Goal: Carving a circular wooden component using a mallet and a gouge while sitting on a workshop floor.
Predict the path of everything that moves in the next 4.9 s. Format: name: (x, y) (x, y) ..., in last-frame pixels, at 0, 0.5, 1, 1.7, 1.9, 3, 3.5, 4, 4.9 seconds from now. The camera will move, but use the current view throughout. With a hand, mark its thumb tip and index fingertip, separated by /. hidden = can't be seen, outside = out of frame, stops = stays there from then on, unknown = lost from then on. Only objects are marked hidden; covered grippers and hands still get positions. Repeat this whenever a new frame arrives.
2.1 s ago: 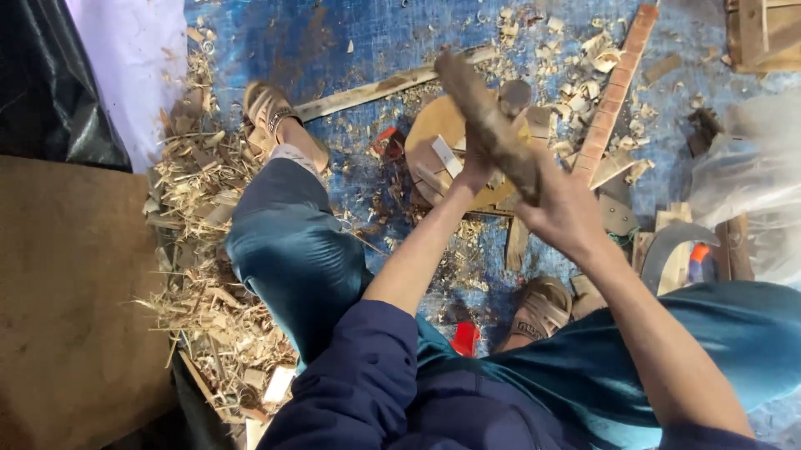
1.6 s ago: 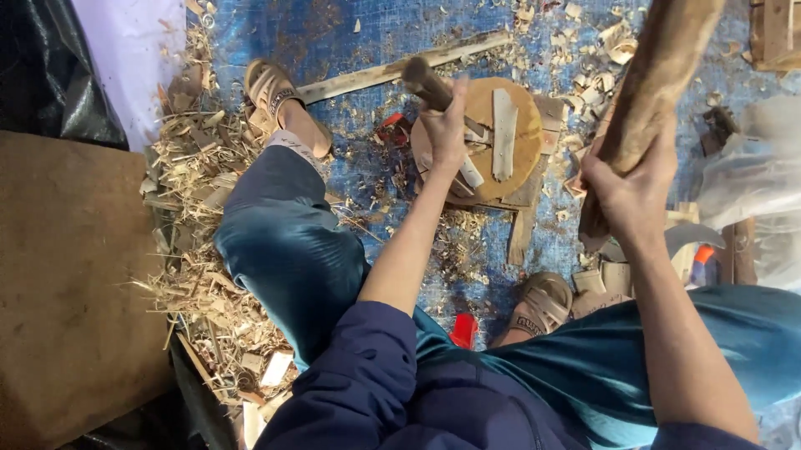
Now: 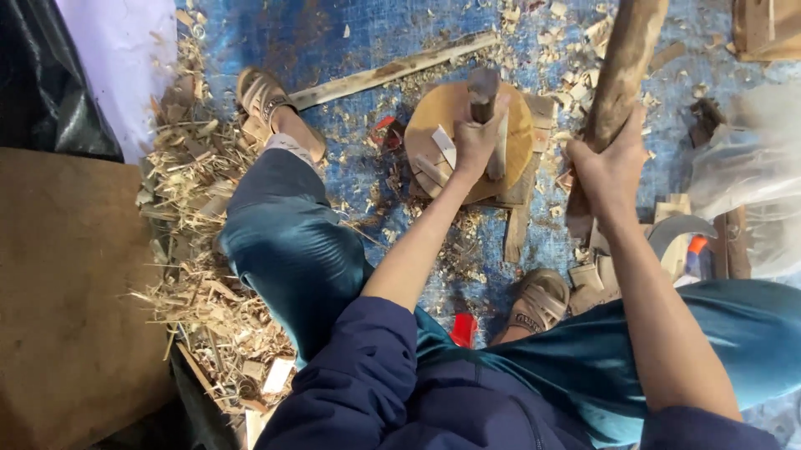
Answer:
wooden club mallet: (613, 100) (547, 190) (536, 196) stops
wood-handled gouge: (482, 105) (417, 128) (397, 129) (408, 139) (392, 128) (404, 144) (408, 140) (397, 118) (443, 121)
round wooden disc with center hole: (471, 143) (471, 143) (469, 142) (488, 125) (496, 133) (478, 145) (476, 138) stops
left hand: (504, 99)/(498, 99) (424, 101)/(419, 114) (415, 125)/(411, 128) (429, 136)/(423, 134) (431, 123)/(424, 111) (426, 158)/(418, 151) (425, 154)/(418, 148) (411, 116)/(403, 106) (468, 93)/(458, 107)
right hand: (568, 148)/(604, 120) (546, 193)/(570, 178) (531, 148)/(545, 150) (546, 145)/(559, 131) (574, 128)/(579, 123) (523, 151)/(511, 130) (509, 169)/(489, 144) (520, 166)/(532, 178) (514, 168)/(531, 175)

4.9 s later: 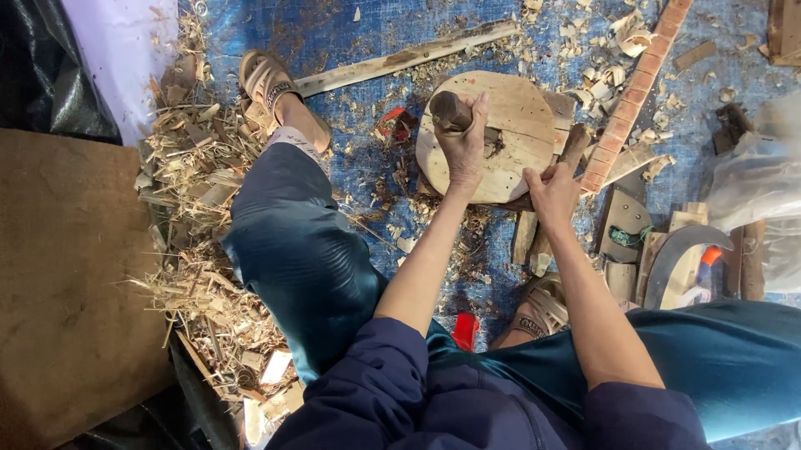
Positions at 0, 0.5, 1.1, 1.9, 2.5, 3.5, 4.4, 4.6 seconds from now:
wooden club mallet: (558, 198) (558, 198) (558, 198) (558, 198) (558, 198) (530, 233) (557, 190) (557, 190)
wood-handled gouge: (459, 120) (461, 120) (464, 112) (482, 111) (446, 109) (424, 166) (412, 144) (425, 112)
left hand: (487, 92)/(476, 106) (490, 94)/(481, 104) (499, 88)/(491, 98) (515, 103)/(511, 106) (462, 102)/(457, 108) (442, 136)/(437, 143) (427, 137)/(414, 137) (451, 101)/(441, 105)
right hand: (527, 170)/(544, 178) (526, 171)/(543, 179) (527, 171)/(544, 179) (534, 168)/(547, 178) (510, 234)/(533, 218) (536, 237)/(539, 231) (519, 185)/(561, 176) (516, 187)/(544, 183)

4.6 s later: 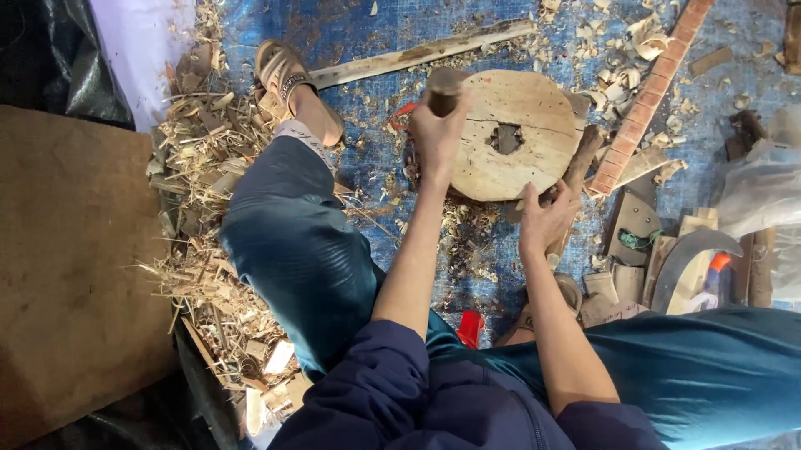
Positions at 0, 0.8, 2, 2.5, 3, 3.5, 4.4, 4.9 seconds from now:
wooden club mallet: (571, 188) (571, 188) (571, 188) (589, 187) (741, 108) (674, 107) (712, 107) (710, 114)
wood-handled gouge: (442, 103) (485, 104) (535, 107) (562, 96) (573, 97) (560, 98) (479, 97) (499, 98)
left hand: (469, 92)/(458, 97) (515, 84)/(509, 94) (572, 107)/(564, 96) (592, 105)/(592, 78) (599, 104)/(606, 85) (582, 111)/(581, 101) (513, 82)/(506, 87) (533, 87)/(528, 94)
right hand: (528, 184)/(556, 180) (522, 185)/(539, 193) (558, 188)/(556, 193) (565, 217)/(585, 221) (657, 149)/(713, 110) (645, 166)/(670, 162) (674, 133)/(674, 120) (674, 136)/(673, 118)

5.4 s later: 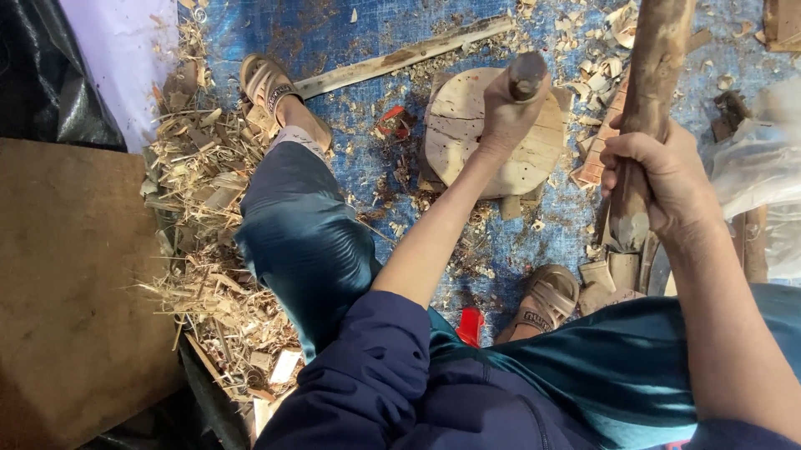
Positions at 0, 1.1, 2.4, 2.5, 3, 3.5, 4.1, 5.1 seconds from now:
wooden club mallet: (647, 106) (588, 130) (547, 133) (548, 130) (571, 118) (574, 125) (564, 125) (433, 138)
wood-handled gouge: (521, 87) (411, 120) (421, 111) (420, 110) (428, 114) (437, 118) (439, 119) (462, 134)
round wooden disc with center hole: (494, 134) (497, 135) (462, 142) stops
left hand: (550, 82)/(545, 79) (431, 117)/(418, 106) (437, 81)/(430, 77) (438, 81)/(431, 77) (451, 86)/(444, 82) (465, 94)/(457, 87) (466, 95)/(458, 94) (491, 129)/(483, 127)
right hand: (616, 143)/(624, 123) (561, 160)/(574, 146) (529, 163)/(543, 153) (530, 162)/(545, 152) (543, 150)/(562, 141) (546, 153)/(558, 147) (542, 153)/(554, 148) (525, 179)/(512, 107)

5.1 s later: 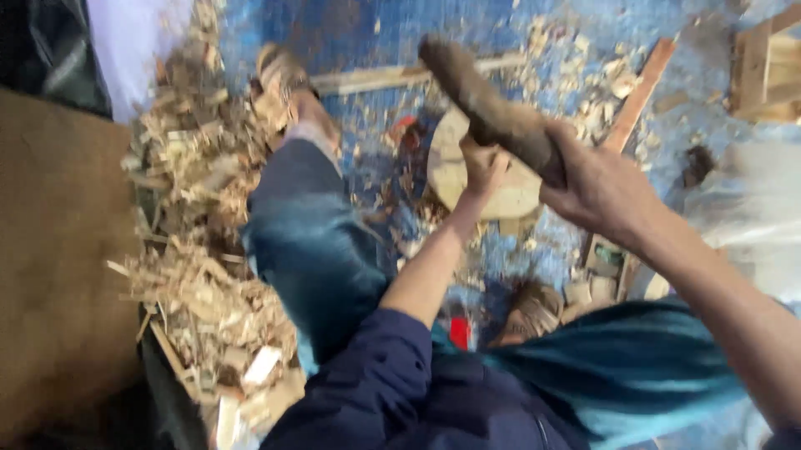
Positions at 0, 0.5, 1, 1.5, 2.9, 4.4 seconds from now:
wooden club mallet: (507, 122) (615, 116) (579, 185) (568, 203) (568, 203) (664, 113)
wood-handled gouge: (481, 140) (460, 113) (442, 131) (424, 132) (495, 102) (510, 99)
round wooden disc with center hole: (488, 162) (488, 162) (499, 148) (495, 151) (521, 152) (521, 152)
left hand: (510, 138)/(503, 135) (486, 97)/(478, 100) (463, 116)/(457, 122) (446, 117)/(432, 118) (527, 85)/(520, 96) (532, 106)/(525, 99)
right hand: (550, 186)/(547, 115) (584, 165)/(610, 132) (564, 201)/(586, 185) (525, 169)/(538, 171) (551, 205)/(558, 207) (622, 152)/(654, 146)

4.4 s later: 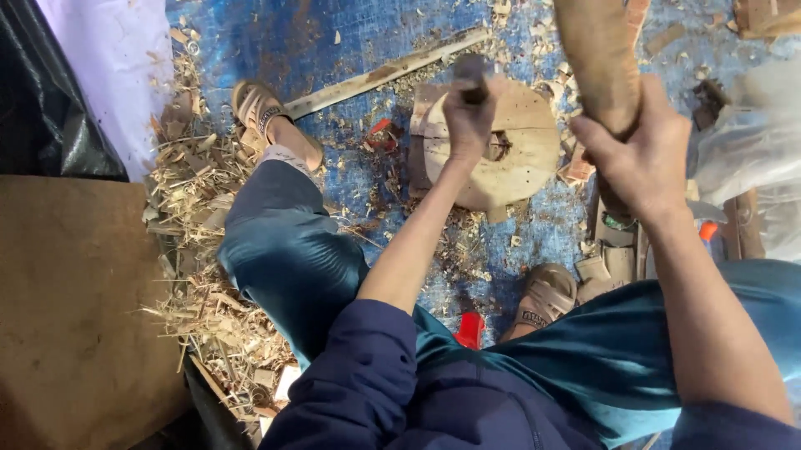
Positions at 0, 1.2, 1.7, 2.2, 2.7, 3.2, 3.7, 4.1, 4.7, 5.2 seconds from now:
wooden club mallet: (606, 81) (648, 105) (589, 127) (556, 126) (594, 111) (604, 96) (567, 125) (558, 123) (557, 124) (568, 117)
wood-handled gouge: (472, 90) (483, 124) (415, 152) (398, 141) (403, 100) (417, 132) (419, 134) (421, 132) (422, 129) (446, 120)
round wooden disc with center hole: (491, 144) (491, 144) (489, 143) (472, 140) (460, 143) stops
left hand: (496, 92)/(487, 87) (484, 131)/(478, 118) (430, 138)/(425, 141) (410, 134)/(409, 136) (422, 69)/(419, 75) (428, 106)/(430, 118) (424, 102)/(433, 122) (430, 100)/(437, 118) (435, 102)/(438, 109) (472, 97)/(468, 104)
right hand: (581, 126)/(612, 113) (622, 113)/(632, 107) (566, 141)/(577, 138) (538, 146)/(548, 141) (570, 133)/(585, 131) (574, 123)/(587, 122) (545, 144)/(560, 141) (538, 148)/(553, 145) (542, 149)/(548, 142) (545, 148)/(560, 141)

